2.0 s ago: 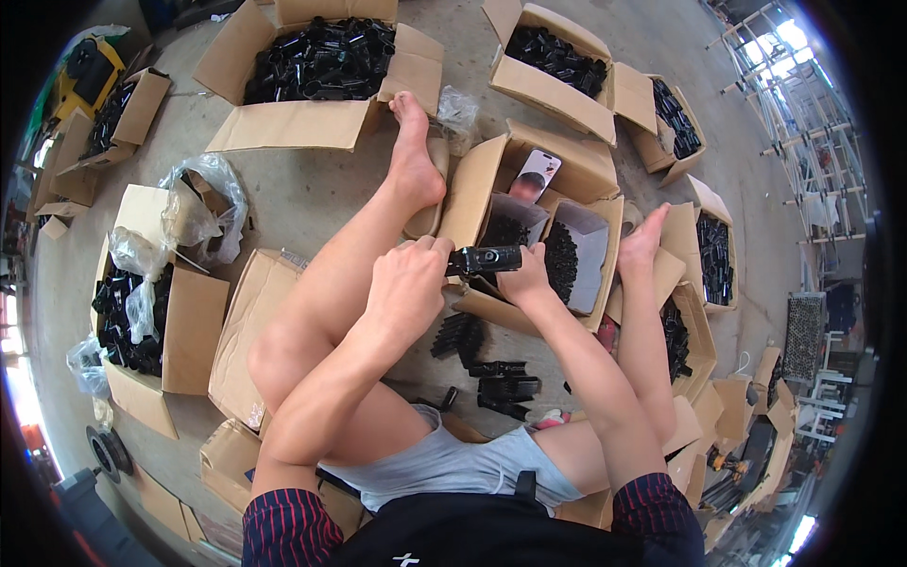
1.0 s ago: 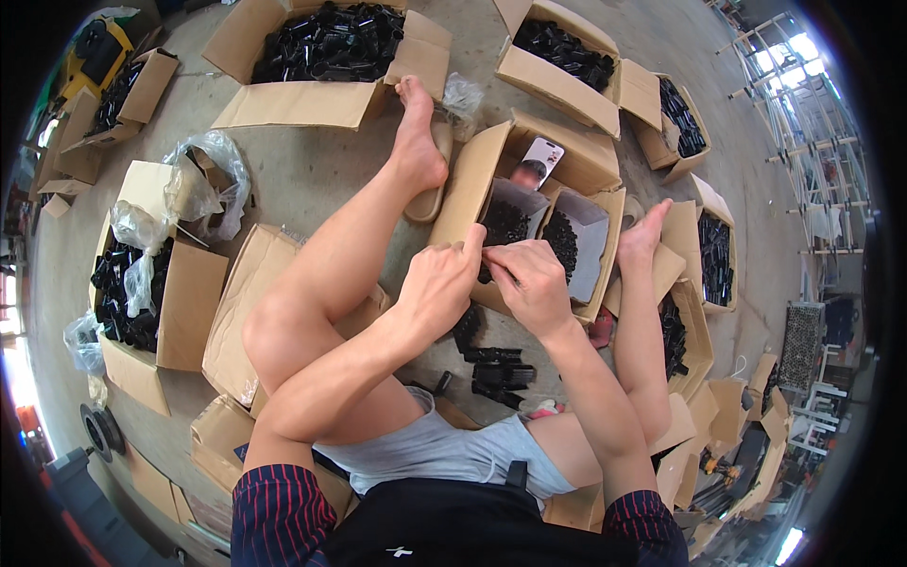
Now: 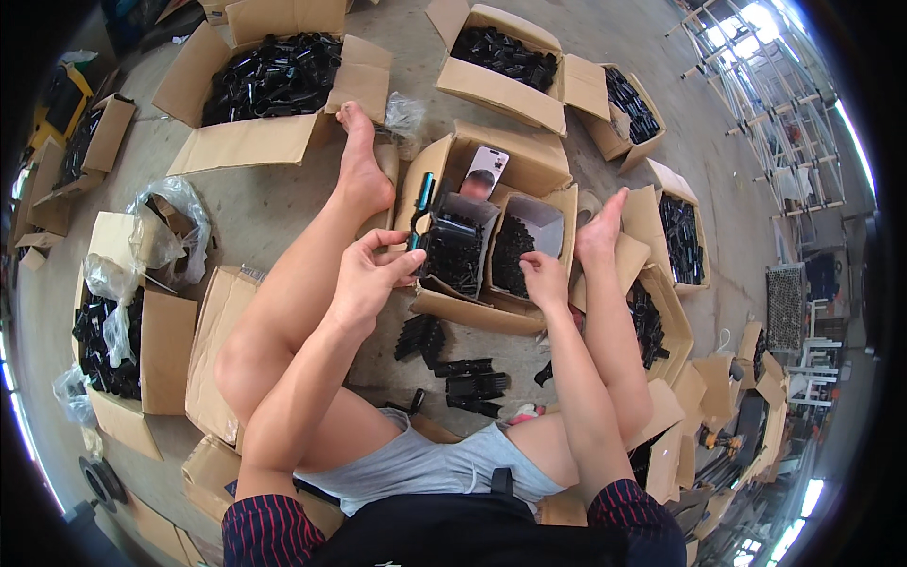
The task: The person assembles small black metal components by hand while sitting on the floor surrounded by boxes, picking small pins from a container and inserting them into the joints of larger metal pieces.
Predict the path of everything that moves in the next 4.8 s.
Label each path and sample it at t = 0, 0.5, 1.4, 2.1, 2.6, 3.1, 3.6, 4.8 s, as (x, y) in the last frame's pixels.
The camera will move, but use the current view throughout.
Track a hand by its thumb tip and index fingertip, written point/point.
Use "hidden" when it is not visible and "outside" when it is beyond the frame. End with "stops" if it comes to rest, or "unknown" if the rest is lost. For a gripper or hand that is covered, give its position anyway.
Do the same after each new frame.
left hand: (421, 253)/(408, 241) (425, 250)/(417, 238) (430, 262)/(417, 247) (433, 266)/(418, 251) (439, 269)/(424, 254) (436, 266)/(421, 253) (436, 268)/(421, 254) (426, 264)/(411, 250)
right hand: (525, 261)/(525, 256) (514, 260)/(518, 256) (453, 249)/(452, 245) (450, 246)/(455, 250) (453, 247)/(451, 248) (453, 246)/(454, 245) (456, 248)/(449, 245) (443, 249)/(441, 241)

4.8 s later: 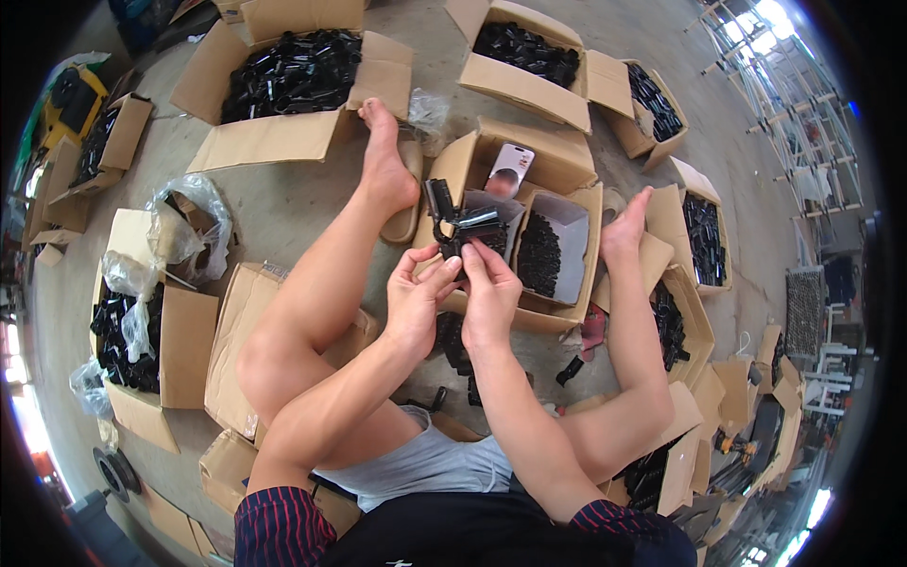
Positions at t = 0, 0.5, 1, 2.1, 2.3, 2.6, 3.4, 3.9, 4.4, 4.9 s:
black metal three-way tube connector: (453, 227) (449, 233) (488, 273) hidden hidden hidden hidden hidden hidden hidden
black metal three-way bracket assembly: (437, 400) (437, 400) (437, 400) (437, 400) (437, 400) (437, 400) (437, 400) (438, 404) (499, 384) (511, 352)
left hand: (453, 262)/(438, 248) (444, 270)/(433, 253) (460, 307)/(449, 288) (491, 351)/(491, 347) (491, 333)/(492, 334) (473, 312)/(470, 321) (425, 359)/(412, 354) (421, 363)/(431, 353) (496, 390)/(501, 368) (501, 362)/(505, 356)
right hand: (471, 248)/(468, 239) (464, 252)/(464, 254) (500, 285)/(507, 272) (723, 349)/(722, 357) (725, 344)/(717, 345) (521, 370)/(524, 366) (435, 409)/(441, 397) (456, 404)/(462, 384) (539, 396)/(525, 375) (543, 360)/(550, 337)

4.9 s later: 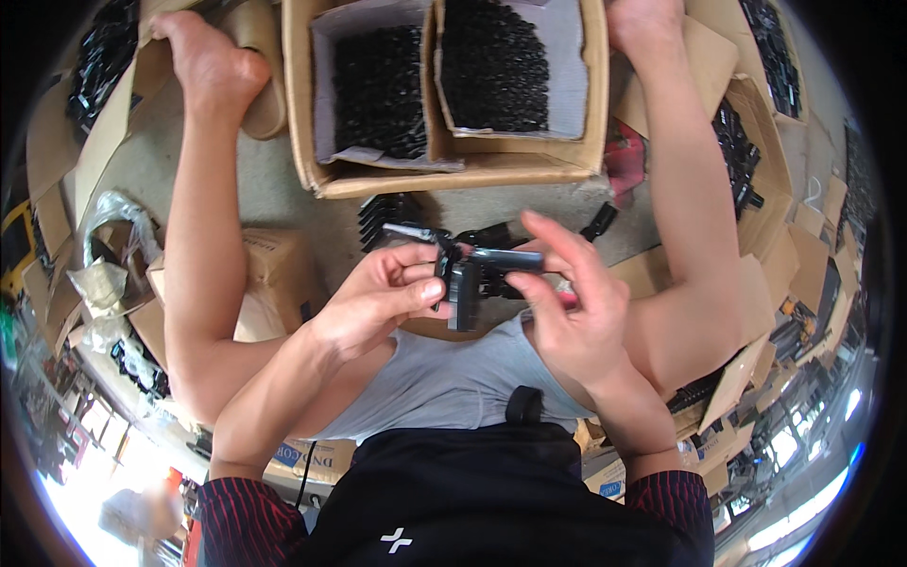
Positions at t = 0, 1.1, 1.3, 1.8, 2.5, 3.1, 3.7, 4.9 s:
black metal three-way bracket assembly: (458, 265) (422, 249) (148, 165) (145, 174) (216, 165) (214, 162) (242, 148) (247, 127)
left hand: (441, 287)/(463, 256) (424, 283)/(443, 245) (146, 191)/(170, 154) (156, 187)/(166, 158) (235, 200)/(252, 151) (242, 202)/(246, 150) (278, 170)/(272, 142) (242, 160)/(265, 137)
right hand: (516, 274)/(520, 237) (522, 242)/(538, 191) (415, 79)/(412, 62) (390, 105)/(372, 94) (262, 154)/(271, 137) (267, 139)/(274, 117) (270, 161)/(294, 129) (486, 42)/(490, 35)

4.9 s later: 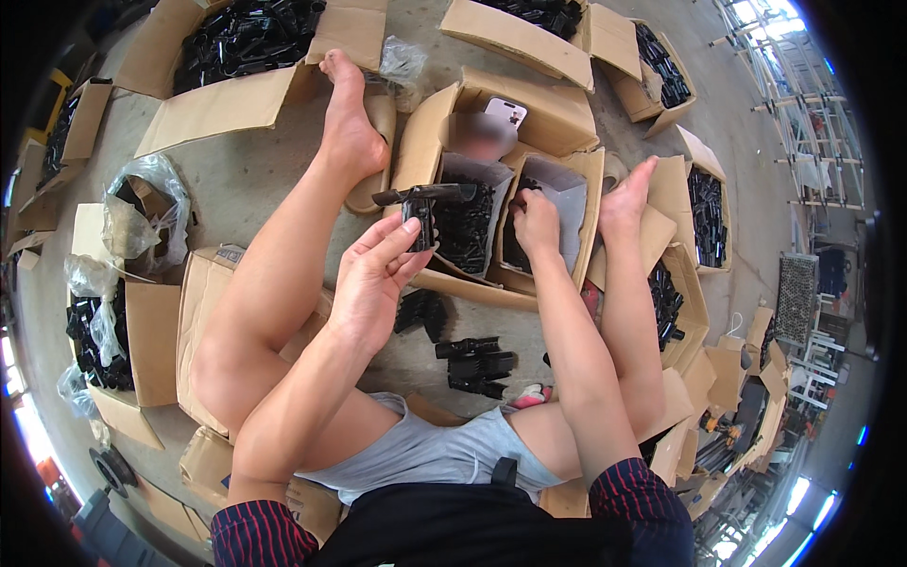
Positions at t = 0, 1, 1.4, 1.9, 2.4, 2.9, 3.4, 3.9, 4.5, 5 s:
black metal three-way bracket assembly: (419, 204) (427, 216) stops
left hand: (406, 222)/(415, 216) (420, 239)/(418, 227) (422, 246)/(415, 231) stops
right hand: (515, 207)/(519, 202) (471, 226)/(473, 214) (445, 227)/(450, 218) (446, 220)/(450, 224) (445, 226)/(446, 228) (442, 231)/(451, 225) (448, 225)/(448, 221) (444, 229)/(451, 208) stops

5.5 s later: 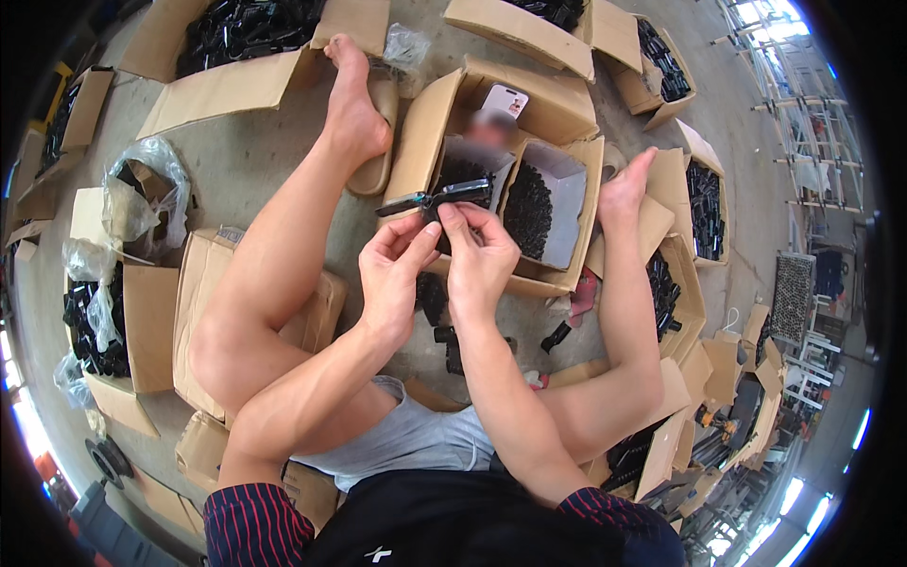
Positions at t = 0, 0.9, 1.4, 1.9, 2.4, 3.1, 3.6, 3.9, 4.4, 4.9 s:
black metal three-way bracket assembly: (432, 204) (479, 236) (449, 212) (450, 262) (463, 265) (463, 265) (421, 224) (406, 211) (361, 199) (371, 204)
black metal half-tube clamp plate: (445, 335) (445, 335) (466, 331) (540, 292) (488, 281) (485, 277) (451, 227) (434, 219) (391, 205) (399, 213)
left hand: (432, 227)/(428, 218) (465, 224)/(473, 197) (456, 228)/(455, 183) (468, 233)/(480, 220) (467, 247)/(478, 239) (461, 242)/(470, 236) (431, 236)/(422, 194) (427, 226)/(410, 184) (384, 213)/(366, 166) (394, 216)/(377, 172)
right hand: (444, 204)/(452, 210) (504, 258)/(517, 235) (492, 323)/(488, 315) (559, 329)/(568, 311) (494, 315)/(497, 313) (488, 309)/(491, 309) (583, 226)/(587, 210) (487, 212)/(484, 209) (479, 224)/(476, 220) (452, 203)/(447, 199)

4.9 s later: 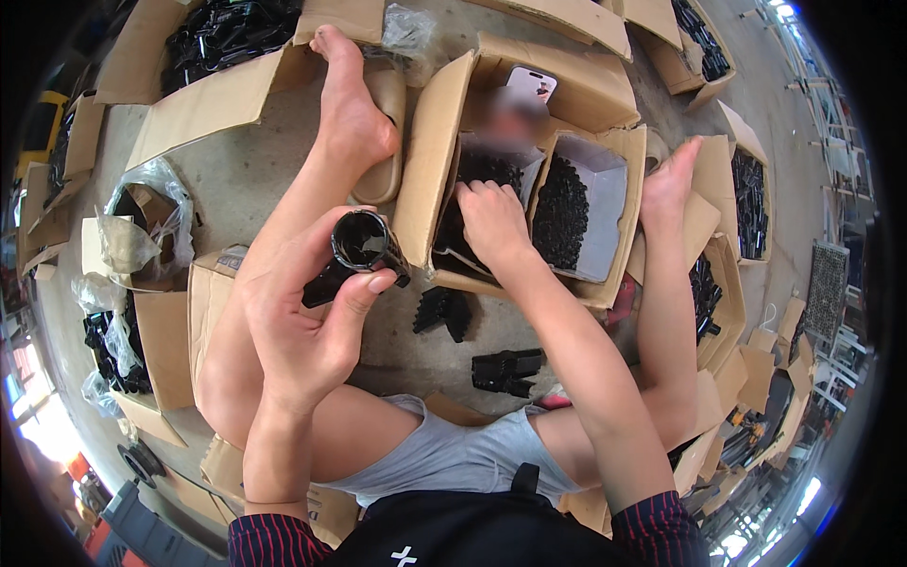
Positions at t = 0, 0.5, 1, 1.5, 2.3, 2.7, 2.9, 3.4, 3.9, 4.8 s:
black metal three-way bracket assembly: (354, 254) (411, 279) (435, 296) (435, 289) (469, 290) (475, 295) (488, 299) (474, 288) (471, 276) (476, 279)
black metal half-tube clamp plate: (393, 257) (435, 276) (458, 301) (452, 297) (474, 274) (480, 288) (491, 292) (474, 289) (469, 282) (466, 295)
small black bolt: hidden (467, 261) (461, 276) (455, 274) hidden hidden hidden hidden hidden hidden
small black nut: hidden hidden hidden hidden hidden hidden hidden (521, 267) (481, 287) (488, 285)
left hand: (384, 266)/(358, 212) (402, 261)/(403, 223) (428, 278)/(431, 240) (432, 272)/(435, 242) (453, 272)/(464, 262) (458, 275)/(475, 274) (472, 279)/(495, 278) (458, 275)/(475, 263) (459, 283)/(453, 258) (465, 287)/(458, 258)
right hand: (472, 208)/(466, 202) (488, 275)/(483, 251) (470, 288)/(470, 264) (462, 286)/(466, 268) (479, 272)/(469, 257) (554, 213)/(555, 209) (556, 218)/(560, 212) (527, 273)/(524, 259) (485, 298)/(491, 284) (492, 296)/(503, 286)

